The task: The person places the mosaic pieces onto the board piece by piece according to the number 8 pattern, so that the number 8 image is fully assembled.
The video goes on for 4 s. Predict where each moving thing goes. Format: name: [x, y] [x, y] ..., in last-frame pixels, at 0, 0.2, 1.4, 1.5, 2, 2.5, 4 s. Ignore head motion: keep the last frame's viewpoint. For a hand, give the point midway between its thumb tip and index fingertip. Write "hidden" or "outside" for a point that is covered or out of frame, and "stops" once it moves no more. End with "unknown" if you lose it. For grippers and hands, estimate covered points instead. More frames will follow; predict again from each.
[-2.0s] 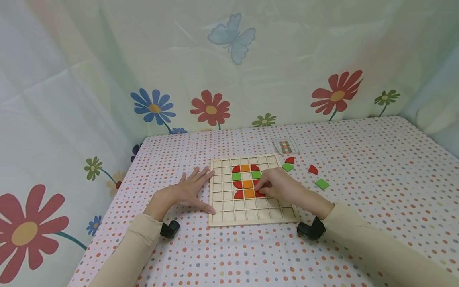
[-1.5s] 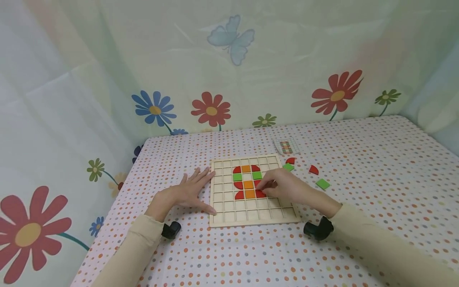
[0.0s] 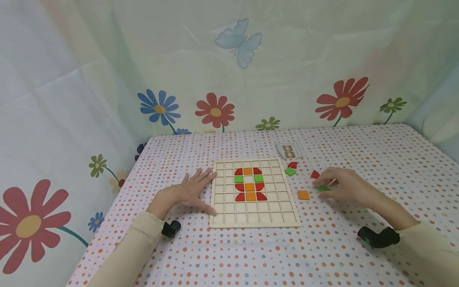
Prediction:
green square tile: [323, 188] [325, 191] [270, 196] [258, 200] [240, 207] stops
right hand: [326, 193] [335, 192] [278, 197] [267, 200] [246, 205] [247, 204] [297, 175]

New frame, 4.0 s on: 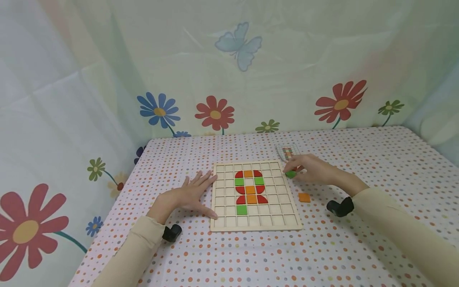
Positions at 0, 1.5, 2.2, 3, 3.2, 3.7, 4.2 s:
green square tile: [290, 174] [294, 174] [267, 200] [264, 209] stops
right hand: [297, 177] [300, 177] [276, 198] [270, 208] [269, 208] [271, 208] [301, 190]

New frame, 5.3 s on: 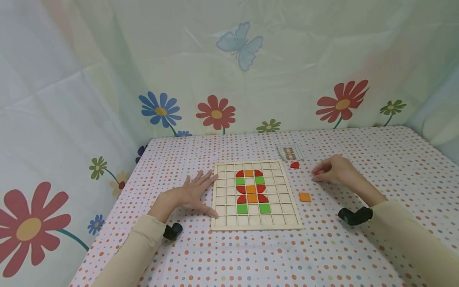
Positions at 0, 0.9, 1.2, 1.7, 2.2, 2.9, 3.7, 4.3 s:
orange square tile: [305, 197] [305, 197] [305, 197] [305, 197] [305, 197] [305, 197] [304, 197] [290, 198]
red quarter-circle tile: [317, 173] [269, 214] [267, 219] stops
right hand: [324, 176] [277, 212] [273, 218] [271, 219] [270, 221] [304, 198] [311, 200] [295, 201]

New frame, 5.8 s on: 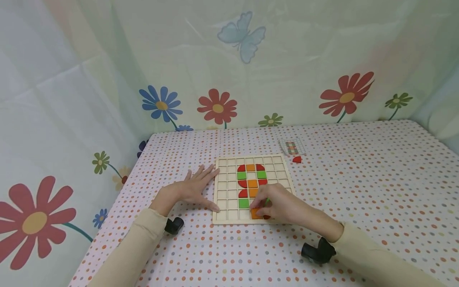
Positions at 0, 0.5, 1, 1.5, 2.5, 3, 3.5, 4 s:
red quarter-circle tile: [297, 159] [297, 159] [297, 159] [299, 161] [302, 164] [272, 185] [248, 204] hidden
right hand: [263, 214] [262, 215] [261, 216] [286, 176] [311, 169] [279, 189] [255, 206] unknown

